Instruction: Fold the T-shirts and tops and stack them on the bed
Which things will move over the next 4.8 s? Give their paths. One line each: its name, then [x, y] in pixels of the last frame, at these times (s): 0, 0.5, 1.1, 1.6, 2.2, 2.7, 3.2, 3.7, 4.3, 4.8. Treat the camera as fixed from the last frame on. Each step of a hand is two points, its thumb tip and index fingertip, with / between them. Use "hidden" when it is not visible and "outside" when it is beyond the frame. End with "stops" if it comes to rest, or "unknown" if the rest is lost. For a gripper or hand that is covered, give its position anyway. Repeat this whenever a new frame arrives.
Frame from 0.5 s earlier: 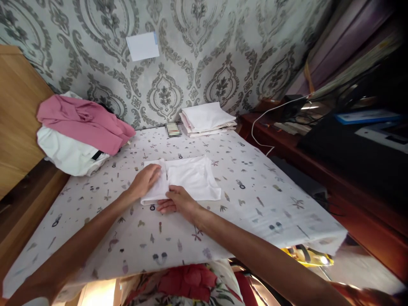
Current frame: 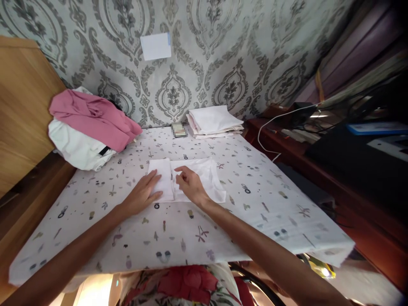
white T-shirt: [184, 181] [185, 181] [181, 180] [185, 181] [197, 179] [201, 176] [203, 180] [199, 181] [200, 179] [203, 183]
left hand: [160, 190]/[161, 175] [165, 190]/[165, 186] [167, 199]/[169, 202] [151, 181]/[147, 173] [194, 161]/[191, 158] [208, 177]/[204, 164] [213, 182]/[211, 170] [189, 157]/[190, 159] [191, 200]/[186, 200] [187, 188]/[182, 189]
right hand: [177, 177]/[173, 172] [176, 166]/[170, 162] [169, 155]/[167, 156] [168, 166]/[167, 160] [209, 159]/[190, 158] [209, 165]/[207, 155] [212, 161]/[207, 153] [196, 176]/[199, 164] [196, 174]/[198, 165] [201, 169]/[199, 162]

